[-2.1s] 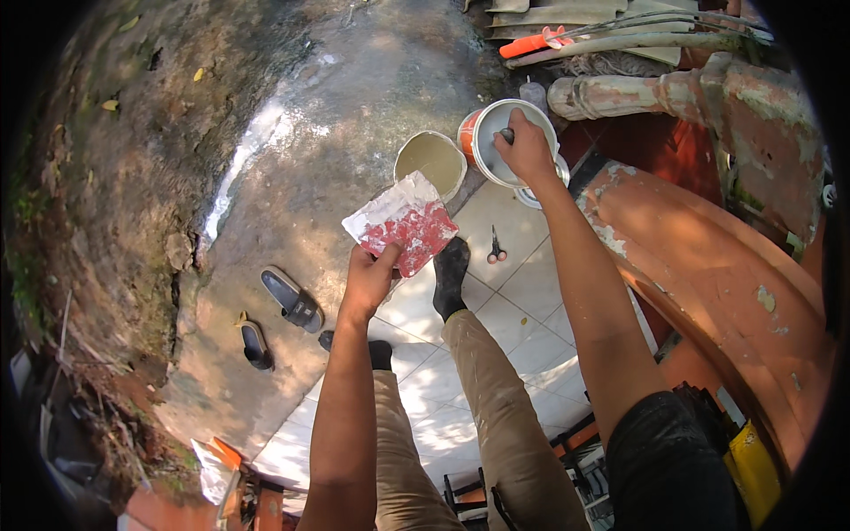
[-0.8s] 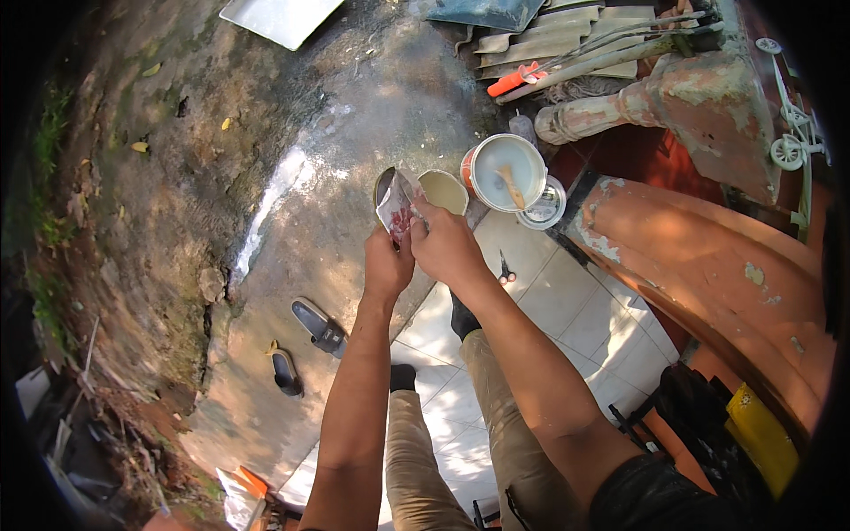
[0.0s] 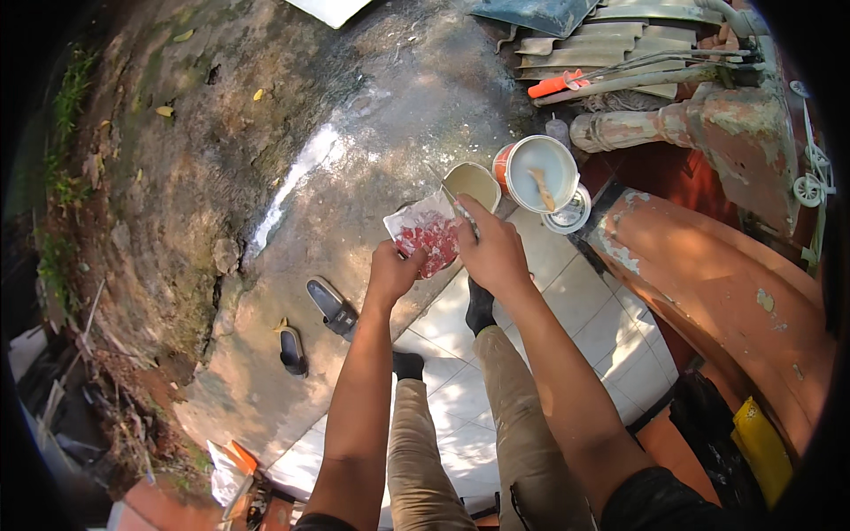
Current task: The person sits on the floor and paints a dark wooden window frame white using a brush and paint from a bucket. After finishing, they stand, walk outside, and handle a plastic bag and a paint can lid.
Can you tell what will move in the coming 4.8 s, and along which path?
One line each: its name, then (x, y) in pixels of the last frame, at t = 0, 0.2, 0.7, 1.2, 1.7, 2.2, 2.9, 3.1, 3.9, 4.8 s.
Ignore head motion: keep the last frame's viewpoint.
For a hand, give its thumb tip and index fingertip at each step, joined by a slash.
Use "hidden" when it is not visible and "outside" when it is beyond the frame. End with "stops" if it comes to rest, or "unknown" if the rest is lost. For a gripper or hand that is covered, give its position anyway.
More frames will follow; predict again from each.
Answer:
red plastic scraper with white stains: (425, 235) (428, 274) (432, 276) (427, 259) (423, 252) (403, 257) (408, 259) (406, 258) (415, 258) (421, 257)
metal putty knife: (454, 202) (439, 281) (414, 280) (411, 268) hidden hidden hidden hidden (432, 256) (445, 258)
small round mixing bowl: hidden hidden hidden (401, 275) (400, 272) (427, 284) stops
left hand: (425, 247)/(424, 247) (420, 285)/(419, 282) (413, 281)/(411, 277) (416, 272)/(413, 277) stops
right hand: (464, 227)/(460, 200) (449, 308)/(437, 279) (420, 300)/(415, 284) (418, 287)/(414, 273) (409, 277)/(411, 271) (399, 273)/(404, 266) (415, 271)/(419, 263) (410, 271)/(414, 263) (437, 273)/(443, 270) (456, 274)/(452, 263)

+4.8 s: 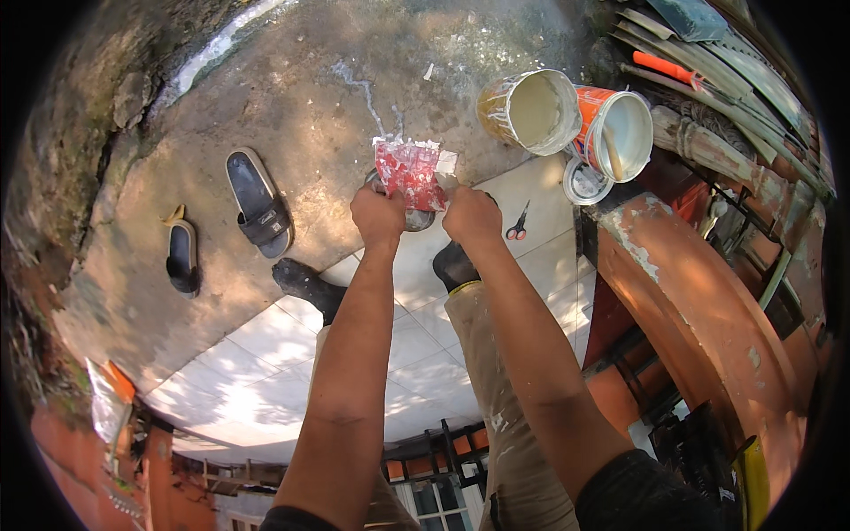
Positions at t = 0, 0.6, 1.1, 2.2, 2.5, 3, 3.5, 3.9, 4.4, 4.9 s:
red plastic scraper with white stains: (409, 173) (412, 173) (403, 185) (383, 183) (389, 183) (409, 178) (420, 176) (406, 204) (359, 227) (390, 379)
metal putty knife: (448, 185) (457, 173) (460, 193) (421, 184) (398, 185) (357, 170) (383, 186) (405, 200) (538, 226) (584, 337)
small round mixing bowl: (413, 215) (412, 212) (377, 198) (417, 220) (442, 197) (437, 212) (444, 204) (436, 226) (415, 285) (448, 450)
left hand: (399, 189)/(387, 193) (399, 187)/(386, 188) (405, 214)/(390, 208) (401, 196)/(402, 207) (401, 203)/(407, 212) (401, 200)/(403, 200) (417, 200)/(404, 196) (428, 234)/(422, 239) (374, 275)/(379, 269) (382, 447)/(385, 428)
right hand: (459, 212)/(452, 195) (455, 196)/(450, 188) (433, 199)/(458, 184) (428, 205)/(431, 199) (403, 207)/(409, 209) (355, 191)/(356, 195) (364, 181)/(367, 186) (420, 224)/(419, 211) (513, 240)/(528, 224) (538, 389)/(543, 353)

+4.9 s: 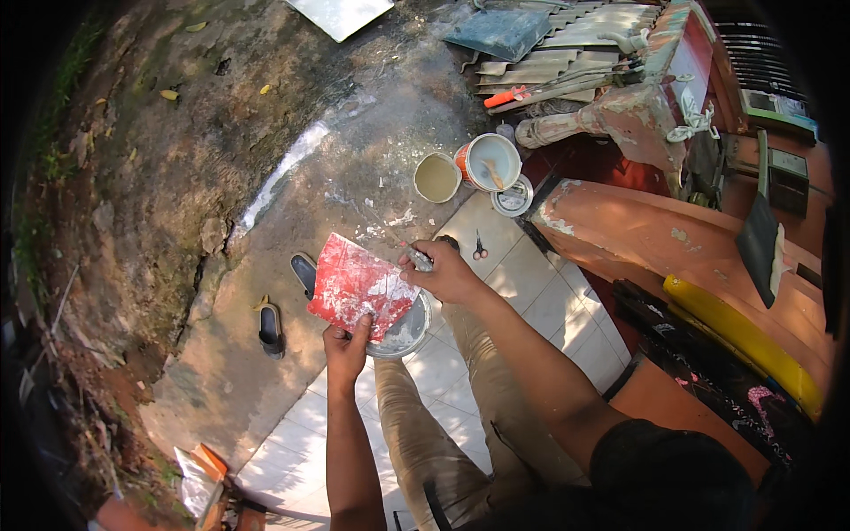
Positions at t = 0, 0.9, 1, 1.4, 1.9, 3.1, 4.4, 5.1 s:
red plastic scraper with white stains: (363, 288) (361, 313) (359, 288) (393, 216) (367, 265) (337, 321) (384, 296) (379, 294)
metal putty knife: (414, 255) (446, 183) (444, 190) (429, 268) (396, 308) (367, 376) (409, 354) (404, 351)
small round mixing bowl: (398, 325) (404, 329) (397, 303) (432, 224) (405, 277) (383, 330) (428, 309) (422, 307)
clear plastic water bottle: hidden (510, 135) (510, 135) (510, 135) (510, 135) (589, 109) (518, 47) (521, 48)
left hand: (366, 316)/(369, 315) (361, 334)/(368, 323) (367, 314)/(375, 291) (402, 232)/(411, 235) (374, 277)/(384, 283) (343, 335)/(354, 350) (388, 312)/(398, 326) (385, 309)/(393, 327)
right hand: (402, 274)/(404, 265) (454, 218)/(464, 205) (456, 226)/(463, 210) (440, 284)/(424, 262) (502, 189)/(509, 171) (617, 17)/(648, 38) (559, 19)/(583, 38) (605, 29)/(589, 33)

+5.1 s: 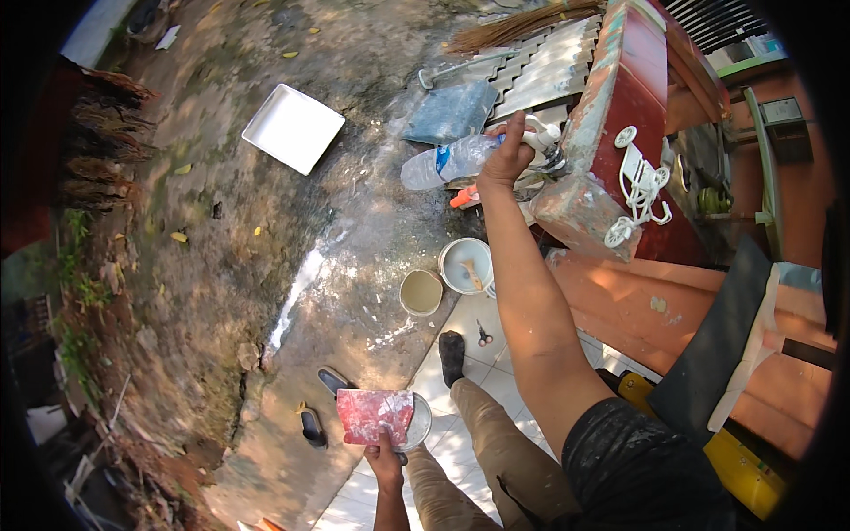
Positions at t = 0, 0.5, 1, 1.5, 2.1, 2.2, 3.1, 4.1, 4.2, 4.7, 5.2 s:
red plastic scraper with white stains: (375, 417) (377, 417) (386, 415) (390, 417) (392, 412) (391, 412) (392, 415) (385, 417) (382, 420) (375, 453) outside
small round mixing bowl: (412, 422) (414, 421) (421, 422) (425, 423) (427, 419) (427, 419) (427, 421) (419, 424) (415, 426) (405, 454) outside
clear plastic water bottle: (449, 162) (457, 160) (465, 156) (472, 155) (475, 154) (474, 153) (474, 154) (468, 158) (468, 158) (425, 259) (359, 448)
left hand: (380, 428)/(389, 440) (383, 428)/(392, 440) (391, 427)/(401, 440) (393, 430)/(405, 443) (397, 427)/(408, 437) (397, 426)/(407, 435) (397, 427)/(406, 438) (388, 430)/(401, 443) (386, 433)/(397, 446) (385, 465)/(393, 463) outside
right hand: (521, 114)/(508, 122) (540, 120)/(512, 126) (539, 114)/(520, 122) (542, 111)/(527, 119) (540, 110)/(526, 115) (539, 109)/(526, 114) (540, 110)/(526, 118) (560, 102)/(553, 111) (560, 99)/(545, 114) (420, 205)/(423, 240) (308, 492)/(316, 484)

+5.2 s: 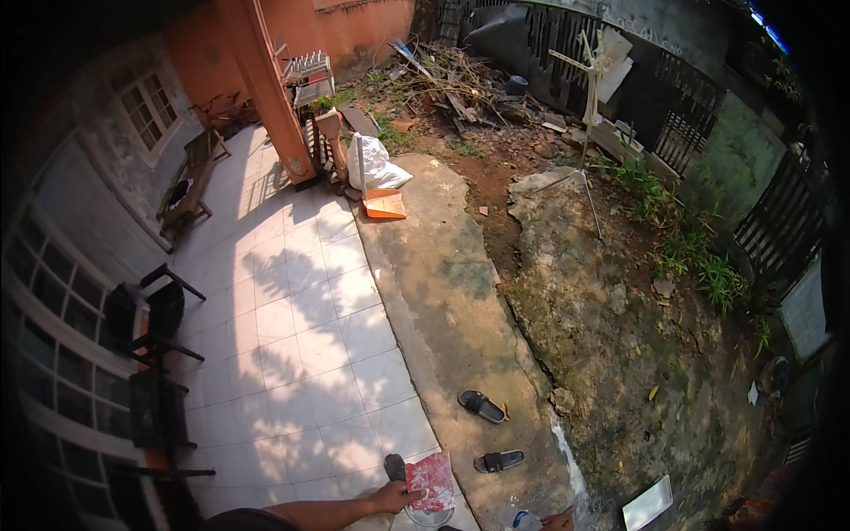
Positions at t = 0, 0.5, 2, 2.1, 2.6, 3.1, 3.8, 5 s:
red plastic scraper with white stains: (429, 481) (207, 360) (175, 213) (173, 218) (173, 157) (191, 127) (236, 99) (256, 111)
small round mixing bowl: (430, 511) (226, 371) hidden hidden (177, 158) (193, 128) (238, 100) (254, 108)
clear plastic water bottle: (527, 522) (420, 339) (219, 125) (215, 119) (219, 106) (217, 88) (244, 98) (258, 109)
left hand: (422, 490)/(419, 493) (216, 364)/(216, 371) (176, 209)/(175, 217) (175, 214)/(174, 222) (172, 156)/(171, 160) (190, 126)/(190, 129) (235, 99)/(235, 101) (254, 111)/(254, 112)
right hand: (564, 513)/(555, 512) (436, 300)/(439, 318) (223, 120)/(225, 123) (220, 112)/(221, 117) (225, 99)/(224, 103) (222, 85)/(221, 88) (247, 97)/(245, 99) (260, 109)/(257, 110)

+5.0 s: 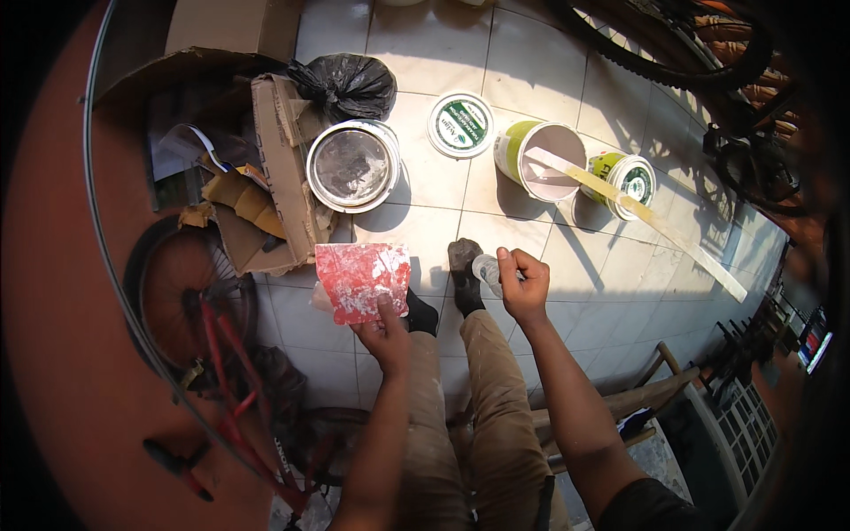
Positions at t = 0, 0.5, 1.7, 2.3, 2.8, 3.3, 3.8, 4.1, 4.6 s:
red plastic scraper with white stains: (363, 281) (389, 310) (401, 301) (428, 315) (421, 308) (397, 307) (300, 317) (259, 365) (328, 310)
small round mixing bowl: (323, 297) (351, 318) (363, 303) hidden hidden hidden hidden hidden hidden
clear plastic water bottle: (489, 272) (496, 197) (578, 222) (589, 233) (589, 233) (589, 233) (589, 233) hidden hidden
white bucket with gray lid: (353, 167) (353, 167) (353, 167) (353, 167) (358, 166) (386, 211) (379, 208) (376, 216) (376, 216)
left hand: (382, 298)/(377, 290) (399, 326)/(395, 321) (404, 319)/(400, 313) (432, 331)/(428, 324) (426, 322)/(424, 314) (397, 326)/(387, 319) (301, 347)/(301, 339) (268, 385)/(272, 377) (334, 319)/(338, 318)
right hand: (500, 249)/(511, 277) (509, 186)/(510, 205) (586, 234)/(600, 230) (370, 176)/(374, 111) (353, 173)/(348, 111) (382, 203)/(431, 167) (369, 189)/(419, 155) (359, 153)/(402, 122) (363, 94)/(346, 80)

